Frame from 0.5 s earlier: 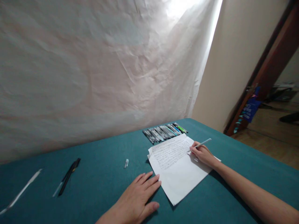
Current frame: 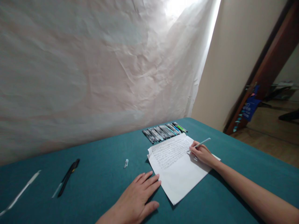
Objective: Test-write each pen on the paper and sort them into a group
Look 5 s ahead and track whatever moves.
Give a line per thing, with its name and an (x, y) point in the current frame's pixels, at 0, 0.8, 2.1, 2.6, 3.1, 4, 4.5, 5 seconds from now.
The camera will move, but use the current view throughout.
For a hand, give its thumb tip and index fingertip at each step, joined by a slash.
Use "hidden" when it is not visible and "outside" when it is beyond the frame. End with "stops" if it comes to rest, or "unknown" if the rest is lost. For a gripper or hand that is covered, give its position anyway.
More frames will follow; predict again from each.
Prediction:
light blue pen: (199, 145) (199, 145) (201, 143) (181, 153) (140, 169) (141, 174) (140, 181) (139, 181)
small clear pen cap: (126, 163) (126, 163) (126, 163) (124, 166) (121, 169) (124, 169) (121, 164) (124, 165)
right hand: (191, 148)/(193, 151) (191, 148)/(192, 151) (192, 147)/(194, 150) (173, 155)/(171, 155) (136, 168)/(134, 169) (139, 174)/(135, 171) (138, 181)/(132, 178) (138, 182)/(130, 181)

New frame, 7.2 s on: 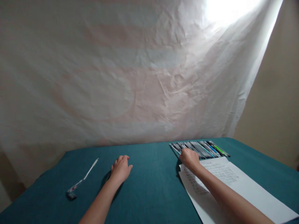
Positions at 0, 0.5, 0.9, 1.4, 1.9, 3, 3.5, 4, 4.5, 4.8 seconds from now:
black pen barrel: (116, 167) (116, 163) (125, 164) (137, 166) (152, 168) (152, 181) (150, 173) (150, 171) (158, 169) (157, 170)
thin pen refill: hidden hidden hidden hidden hidden hidden (152, 171) (153, 170) (162, 168) (173, 155)
black pen cap: (120, 161) (119, 160) (120, 161) (137, 163) (156, 171) hidden hidden hidden (161, 175) (161, 175)
left hand: (130, 165)/(129, 160) (119, 168)/(115, 165) (121, 164)/(121, 159) (137, 168)/(139, 164) (157, 179)/(161, 174) (152, 180)/(151, 185) (150, 177)/(149, 176) (150, 178)/(149, 181) (159, 176)/(159, 179) (158, 173)/(160, 174)
right hand: (182, 154)/(183, 155) (179, 156)/(182, 157) (174, 169)/(181, 175) (175, 174)/(177, 175) (163, 177)/(163, 178) (165, 175)/(159, 173) (161, 176)/(158, 175) (161, 173)/(160, 173) (165, 163)/(166, 168) (182, 146)/(180, 150)

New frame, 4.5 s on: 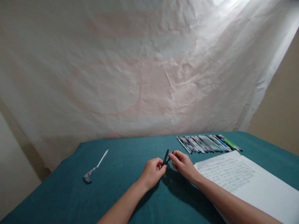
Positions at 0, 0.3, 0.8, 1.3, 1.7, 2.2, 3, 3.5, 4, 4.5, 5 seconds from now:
thin pen refill: (169, 159) (180, 146) (181, 146) (174, 148) hidden hidden hidden hidden hidden hidden hidden
gold pen tip: hidden (165, 171) (165, 171) (165, 171) hidden hidden (171, 161) (172, 154) stops
left hand: (166, 167)/(165, 169) (165, 163)/(167, 164) (165, 164)/(167, 164) (164, 162)/(167, 162) (160, 160)/(163, 161) (160, 162)/(162, 161) (160, 164)/(163, 162) (160, 164)/(163, 163) (161, 164)/(164, 163) stops
right hand: (172, 154)/(173, 159) (190, 138)/(187, 142) (190, 137)/(188, 142) (176, 149)/(174, 152) (165, 173)/(164, 175) (173, 160)/(170, 160) (175, 161)/(171, 160) (175, 157)/(171, 156) (176, 151)/(173, 149) (174, 153)/(172, 150) (174, 153)/(173, 154)

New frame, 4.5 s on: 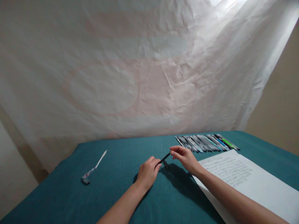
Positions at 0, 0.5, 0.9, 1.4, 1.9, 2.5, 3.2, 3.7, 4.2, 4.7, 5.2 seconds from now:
black pen barrel: (162, 160) (162, 160) (162, 160) (164, 162) (164, 162) (164, 161) (165, 161) (190, 155) (207, 158) (218, 153) (237, 166)
gold pen tip: (171, 152) (171, 153) (170, 153) (171, 155) (171, 154) (170, 152) (169, 154) (179, 139) (192, 149) (204, 142) (221, 151)
left hand: (160, 165)/(163, 164) (161, 165)/(164, 163) (161, 165)/(164, 163) (164, 166)/(166, 166) (163, 166)/(166, 166) (164, 166)/(165, 166) (164, 167)/(164, 168) (175, 177)/(175, 173) (180, 187)/(180, 181) (201, 217)/(203, 193) (206, 220)/(208, 195)
right hand: (172, 153)/(170, 150) (172, 153)/(171, 154) (171, 154)/(170, 155) (172, 154)/(170, 155) (173, 153)/(171, 154) (173, 153)/(169, 152) (172, 153)/(168, 154) (181, 147)/(182, 150) (197, 159)/(197, 158) (203, 148)/(206, 151) (239, 157)/(229, 151)

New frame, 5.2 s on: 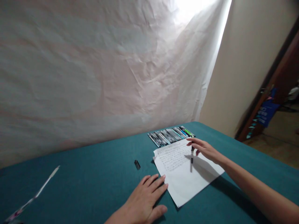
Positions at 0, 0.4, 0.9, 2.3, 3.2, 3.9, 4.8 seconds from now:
black pen barrel: (192, 153) (204, 140) (206, 149) (205, 149) (184, 162) (158, 168) (158, 170)
black pen cap: (137, 164) (137, 164) (137, 164) (137, 164) (140, 169) (135, 173) (141, 176)
gold pen tip: (182, 142) (193, 147) (194, 156) (196, 158) (167, 155) (142, 168) hidden
right hand: (193, 145)/(187, 141) (196, 145)/(192, 147) (196, 153)/(198, 155) (197, 154)/(198, 156) (175, 160)/(171, 157) (154, 166)/(150, 167) (156, 163)/(151, 171)

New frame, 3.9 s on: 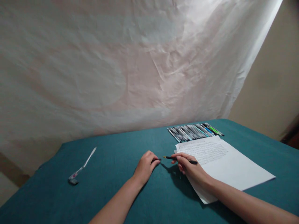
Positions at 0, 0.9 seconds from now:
black pen cap: (156, 161) (163, 164)
left hand: (160, 161)/(160, 162) (167, 166)/(168, 166)

